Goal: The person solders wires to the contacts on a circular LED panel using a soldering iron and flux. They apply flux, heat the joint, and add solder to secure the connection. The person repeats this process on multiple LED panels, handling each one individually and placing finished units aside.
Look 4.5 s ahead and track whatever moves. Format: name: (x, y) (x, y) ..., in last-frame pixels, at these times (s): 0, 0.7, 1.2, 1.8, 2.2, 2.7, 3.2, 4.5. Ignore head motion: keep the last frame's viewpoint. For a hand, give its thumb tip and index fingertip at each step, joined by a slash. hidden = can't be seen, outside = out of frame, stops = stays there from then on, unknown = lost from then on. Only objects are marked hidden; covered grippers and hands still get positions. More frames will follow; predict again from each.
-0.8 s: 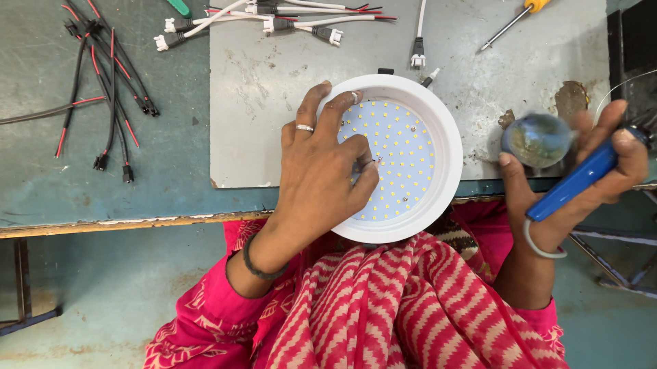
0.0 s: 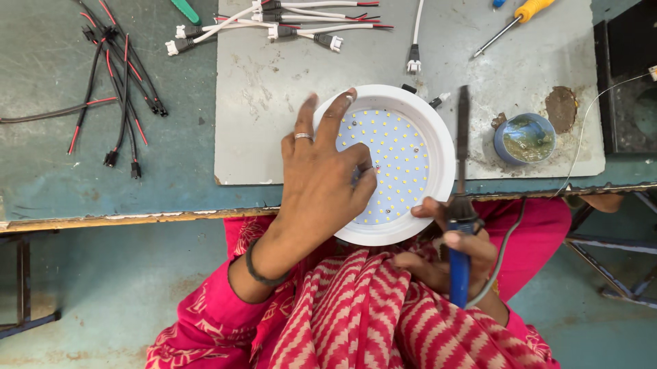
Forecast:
blue-handled soldering iron: (461, 210) (555, 186) (535, 194) (491, 195) (485, 197) (489, 196) (494, 196) (592, 228)
round white LED panel: (377, 165) (378, 162) (380, 165) (378, 163) (377, 162) (375, 162) (376, 161) (361, 166)
left hand: (367, 174)/(361, 169) (364, 171)/(356, 165) (363, 173)/(357, 166) (361, 174)/(353, 170) (360, 173)/(352, 170) (361, 172)/(352, 168) (362, 174)/(353, 168) (350, 177)/(342, 167)
right hand: (397, 272)/(447, 236) (510, 223)/(552, 209) (562, 232)/(596, 196) (522, 187)/(523, 185) (518, 191)/(528, 187) (521, 184)/(538, 180) (523, 186)/(553, 178) (647, 252)/(649, 238)

